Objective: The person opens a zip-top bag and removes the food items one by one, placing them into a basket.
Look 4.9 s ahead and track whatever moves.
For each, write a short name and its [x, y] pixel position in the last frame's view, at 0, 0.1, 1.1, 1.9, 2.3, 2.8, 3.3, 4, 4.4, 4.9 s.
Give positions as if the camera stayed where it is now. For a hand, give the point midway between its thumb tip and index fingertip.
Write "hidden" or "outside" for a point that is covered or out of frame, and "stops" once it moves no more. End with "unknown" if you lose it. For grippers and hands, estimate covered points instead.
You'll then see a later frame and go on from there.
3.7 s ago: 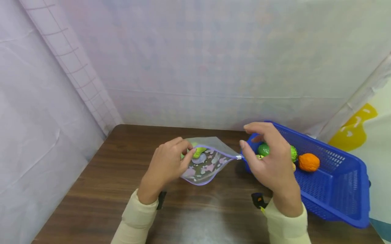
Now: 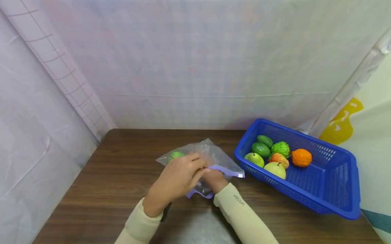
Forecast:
clear zip-top bag with purple zipper: [203, 163] [203, 163] [203, 160] [206, 154] [205, 153] [204, 152] [202, 155] [201, 160] stops
light green chayote: hidden hidden hidden [191, 163] [192, 164] [195, 169] [202, 174] [231, 157] [248, 151] hidden
left hand: [206, 169] [205, 169] [199, 163] [192, 154] [189, 152] stops
right hand: [199, 165] [197, 165] [190, 165] [195, 165] [192, 162] [189, 167] [193, 175] [223, 159] [239, 153] [256, 143]

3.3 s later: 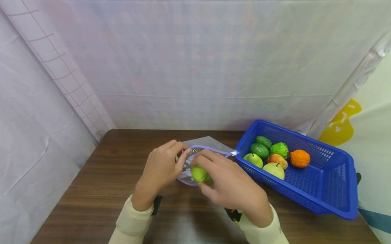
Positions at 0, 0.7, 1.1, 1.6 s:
light green chayote: [201, 174] [230, 157] [247, 151] hidden
right hand: [193, 175] [222, 159] [238, 153] [255, 144]

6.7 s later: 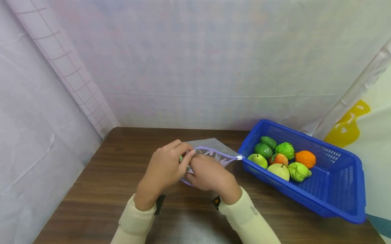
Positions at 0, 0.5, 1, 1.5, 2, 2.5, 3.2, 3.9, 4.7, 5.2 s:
clear zip-top bag with purple zipper: [208, 156] [207, 161] [204, 161] [204, 160] [204, 160] [197, 154] [198, 153] [198, 150] [190, 155] [195, 158]
bumpy green fruit with dark speckles: [181, 159] [181, 159] [181, 159] hidden hidden hidden [190, 160] [194, 167] [205, 165] [243, 150]
left hand: [191, 153] [202, 160] [211, 166] [210, 167] [206, 162] [198, 156] [184, 148] stops
right hand: [180, 166] [180, 166] [199, 170] [200, 170] unknown

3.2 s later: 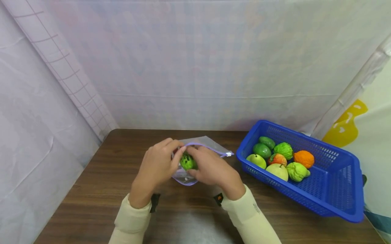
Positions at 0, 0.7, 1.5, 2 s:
clear zip-top bag with purple zipper: [197, 154] [196, 152] [189, 156] [194, 159]
bumpy green fruit with dark speckles: [188, 161] [192, 168] [203, 167] [241, 151]
right hand: [184, 161] [184, 167] [194, 168] [229, 152]

